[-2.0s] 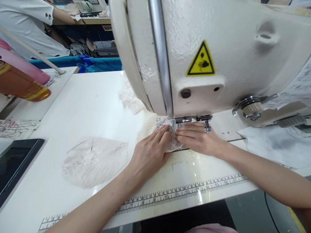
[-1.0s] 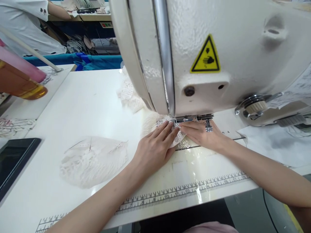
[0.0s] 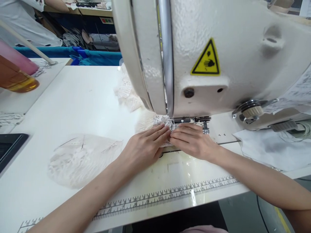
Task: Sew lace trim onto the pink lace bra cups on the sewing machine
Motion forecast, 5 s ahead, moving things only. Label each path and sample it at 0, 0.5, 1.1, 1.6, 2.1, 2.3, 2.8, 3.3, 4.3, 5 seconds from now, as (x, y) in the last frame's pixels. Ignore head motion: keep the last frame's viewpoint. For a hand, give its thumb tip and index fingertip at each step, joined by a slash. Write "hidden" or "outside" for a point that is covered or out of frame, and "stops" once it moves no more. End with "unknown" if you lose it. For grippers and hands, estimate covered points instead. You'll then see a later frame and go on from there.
left hand: (164, 141)/(172, 132) (164, 143)/(172, 130) (171, 142)/(175, 129) (174, 141)/(175, 129) (169, 141)/(171, 138) (166, 138)/(170, 136) (167, 139)/(173, 130) (168, 139)/(172, 128) (171, 140)/(174, 127) (171, 140)/(174, 128)
right hand: (177, 139)/(169, 142) (178, 138)/(170, 142) (183, 134)/(178, 138) (186, 129)/(180, 133) (185, 133)/(175, 136) (180, 136)/(172, 139) (178, 136)/(171, 140) (180, 135)/(172, 139) (181, 127)/(172, 126) (178, 137)/(175, 130)

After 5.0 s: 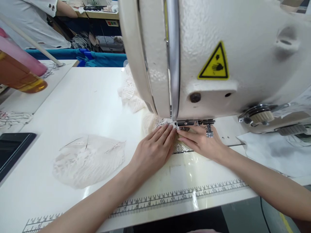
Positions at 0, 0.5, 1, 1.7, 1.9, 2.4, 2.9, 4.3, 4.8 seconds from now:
pale pink lace bra cup: (88, 161) (88, 161) (88, 161) (108, 169) (167, 174) (177, 168) (171, 151) (164, 146) (168, 140)
left hand: (174, 142)/(177, 130) (173, 139)/(174, 127) (172, 140)/(174, 126) (129, 187)/(128, 167) (165, 212)/(177, 190) (174, 165)/(180, 148) (174, 147)/(179, 134) (164, 167)/(159, 157) (163, 149)/(172, 145)
right hand: (181, 139)/(177, 131) (178, 140)/(175, 128) (181, 134)/(181, 126) (189, 134)/(185, 129) (188, 134)/(182, 132) (190, 142)/(182, 149) (192, 133)/(182, 136) (190, 137)/(181, 141) (185, 143)/(183, 150)

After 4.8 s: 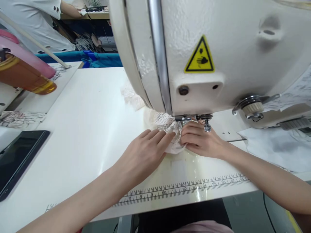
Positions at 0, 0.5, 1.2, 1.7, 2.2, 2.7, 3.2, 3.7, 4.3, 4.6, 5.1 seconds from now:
pale pink lace bra cup: (168, 136) (165, 132) (167, 132) (168, 131) (166, 131) (161, 128) (161, 126) stops
left hand: (162, 144)/(172, 141) (168, 138)/(176, 134) (167, 141)/(179, 128) (171, 141)/(179, 128) (170, 140)/(180, 129) (162, 139)/(174, 129) (169, 140)/(174, 127) (172, 140)/(176, 128) (174, 137)/(176, 125) (173, 137)/(176, 132) (166, 137)/(170, 135)
right hand: (185, 139)/(183, 145) (186, 132)/(180, 137) (186, 132)/(179, 137) (188, 130)/(185, 135) (188, 131)/(182, 132) (181, 135)/(175, 137) (185, 134)/(176, 138) (187, 131)/(181, 132) (186, 127)/(181, 130) (189, 127)/(181, 130) (181, 135)/(177, 139)

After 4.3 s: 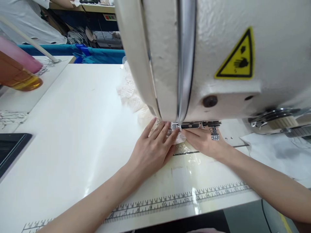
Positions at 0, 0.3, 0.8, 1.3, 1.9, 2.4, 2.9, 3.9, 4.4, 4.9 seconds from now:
pale pink lace bra cup: (164, 129) (162, 129) (163, 129) (163, 130) (163, 129) (163, 131) (163, 131) (162, 128) (159, 126) (157, 124)
left hand: (175, 143)/(178, 129) (174, 143)/(178, 137) (167, 142)/(172, 140) (168, 145)/(168, 151) (171, 150)/(179, 133) (167, 149)/(178, 132) (172, 149)/(180, 132) (175, 147)/(181, 140) (171, 142)/(173, 139) (170, 138)/(172, 135)
right hand: (188, 132)/(183, 134) (192, 132)/(183, 135) (183, 140)/(179, 145) (177, 150)/(177, 153) (181, 150)/(175, 155) (178, 152)/(174, 156) (185, 144)/(179, 151) (186, 138)/(184, 139) (183, 140)/(176, 144) (183, 137)/(176, 140)

